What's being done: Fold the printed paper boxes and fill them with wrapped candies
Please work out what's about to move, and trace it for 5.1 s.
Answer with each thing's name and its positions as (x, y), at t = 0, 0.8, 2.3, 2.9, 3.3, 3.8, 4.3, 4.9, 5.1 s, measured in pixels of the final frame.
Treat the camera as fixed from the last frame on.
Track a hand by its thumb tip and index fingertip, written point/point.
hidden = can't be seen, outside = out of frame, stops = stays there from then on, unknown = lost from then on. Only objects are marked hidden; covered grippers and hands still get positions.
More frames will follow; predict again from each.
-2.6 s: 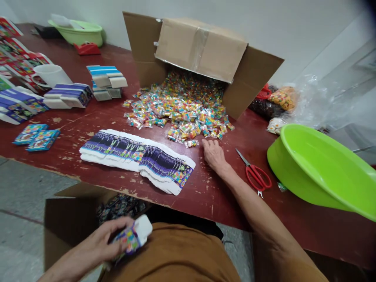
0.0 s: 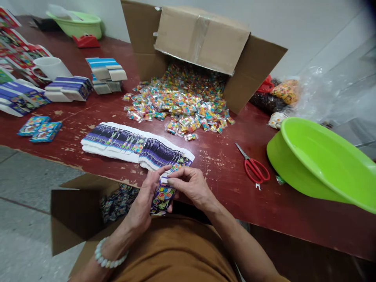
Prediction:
purple printed paper box: (181, 165) (181, 165) (173, 173) (165, 193) (161, 195) (160, 192) (155, 201) (153, 203) (154, 205)
left hand: (156, 168)/(171, 167) (115, 183)/(104, 165) (179, 179)/(172, 170) (165, 179)/(168, 180) (159, 173)/(170, 171) (160, 169)/(176, 168) (157, 173)/(178, 185) (150, 179)/(168, 174) (153, 180)/(163, 170)
right hand: (165, 182)/(168, 183) (187, 152)/(189, 145) (179, 169)/(178, 170) (172, 173)/(175, 175) (170, 175)/(169, 180) (162, 175)/(166, 176) (162, 177)/(165, 182) (163, 185)/(155, 182) (159, 186)/(150, 185)

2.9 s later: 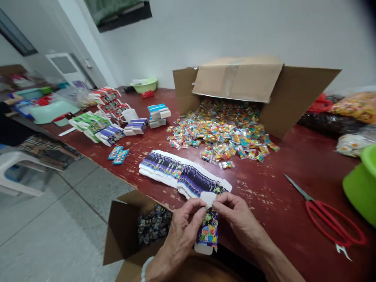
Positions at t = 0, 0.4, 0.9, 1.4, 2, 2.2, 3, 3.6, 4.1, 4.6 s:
purple printed paper box: (207, 226) (205, 227) (204, 223) (201, 232) (198, 233) (198, 236) (196, 229) (195, 224) (191, 224) (190, 231)
left hand: (207, 209)/(209, 210) (202, 202)/(210, 201) (203, 199)/(216, 198) (201, 203)/(220, 220) (195, 207)/(208, 203) (195, 208)/(203, 198) unknown
right hand: (213, 204)/(215, 206) (212, 207)/(211, 211) (204, 205)/(206, 206) (204, 207)/(205, 213) (203, 215)/(195, 210) (201, 216)/(193, 213) (232, 168)/(234, 170) (204, 216)/(196, 212) (203, 208)/(201, 200) (195, 217)/(195, 215)

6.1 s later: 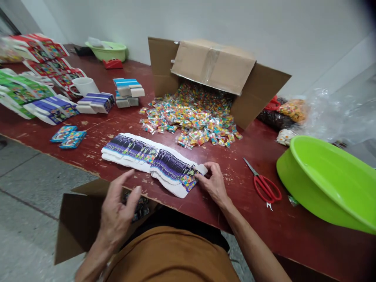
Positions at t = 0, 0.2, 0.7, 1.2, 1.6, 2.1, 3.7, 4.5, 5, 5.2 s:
purple printed paper box: (190, 179) (188, 192) (179, 205) (177, 190) (172, 210) (169, 207) hidden (164, 204) (160, 209) (160, 207)
right hand: (196, 173)/(201, 168) (202, 173)/(201, 174) (189, 187)/(185, 171) (183, 180)/(186, 169) (180, 185)/(181, 191) (178, 190)/(176, 192) (200, 138)/(198, 137) (175, 184)/(171, 190) (168, 194)/(165, 197) (165, 190)/(168, 192)

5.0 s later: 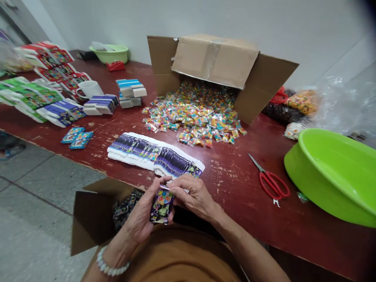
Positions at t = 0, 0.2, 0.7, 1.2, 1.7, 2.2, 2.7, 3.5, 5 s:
purple printed paper box: (193, 172) (193, 172) (193, 172) (193, 172) (184, 204) (175, 191) (179, 195) (172, 199) (139, 223)
left hand: (163, 178)/(172, 178) (160, 175)/(172, 174) (165, 182)/(171, 176) (134, 188)/(128, 178) (191, 210)/(203, 208) (188, 192)/(187, 196) (181, 189)/(171, 175) (174, 179)/(182, 182) (142, 221)/(143, 216)
right hand: (169, 190)/(167, 194) (167, 187)/(169, 188) (162, 199)/(161, 195) (193, 174)/(200, 164) (192, 176)/(191, 177) (182, 182)/(180, 182) (183, 180)/(183, 175) (179, 182)/(180, 186) (204, 149)/(200, 147)

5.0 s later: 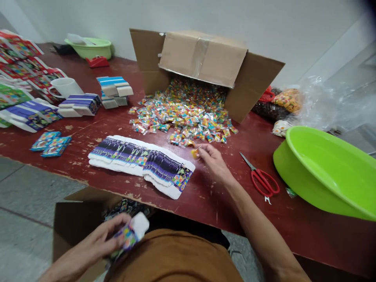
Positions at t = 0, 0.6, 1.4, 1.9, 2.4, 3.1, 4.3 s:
purple printed paper box: (128, 237) (155, 210) (153, 215) (139, 220) hidden hidden hidden
purple printed paper box: (182, 177) (182, 177) (182, 177) (182, 177) (185, 179) (164, 206) (163, 209)
left hand: (130, 234)/(132, 228) (156, 195)/(163, 192) (145, 188)/(168, 190) (141, 195)/(148, 186) (132, 196)/(126, 179) (178, 208)/(180, 209) (162, 192)/(161, 180)
right hand: (197, 150)/(193, 149) (166, 185)/(165, 183) (156, 200)/(157, 205) (151, 218)/(147, 197) (187, 173)/(194, 166) (175, 197)/(174, 174) (171, 190)/(173, 191)

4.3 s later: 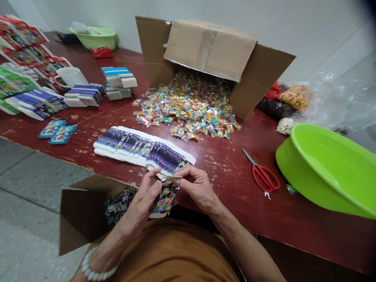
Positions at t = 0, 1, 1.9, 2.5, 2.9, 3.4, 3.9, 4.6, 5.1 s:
purple printed paper box: (164, 197) (163, 198) (143, 206) (158, 206) (161, 199) (156, 199) (156, 206) (155, 204) (122, 203)
wrapped candy: hidden hidden (164, 185) (155, 194) (164, 184) hidden hidden hidden hidden
left hand: (164, 181)/(163, 171) (164, 180)/(169, 173) (151, 201)/(153, 193) (166, 202)/(166, 186) (168, 198)/(166, 181) (160, 185)/(162, 174) (159, 181)/(166, 174) (156, 176)/(172, 179) (121, 187)/(124, 178)
right hand: (173, 179)/(175, 181) (172, 188)/(167, 192) (165, 180)/(170, 174) (157, 188)/(157, 190) (165, 178)/(166, 176) (167, 182)/(166, 183) (166, 189)/(165, 195) (164, 191)/(162, 195) (177, 175)/(178, 162)

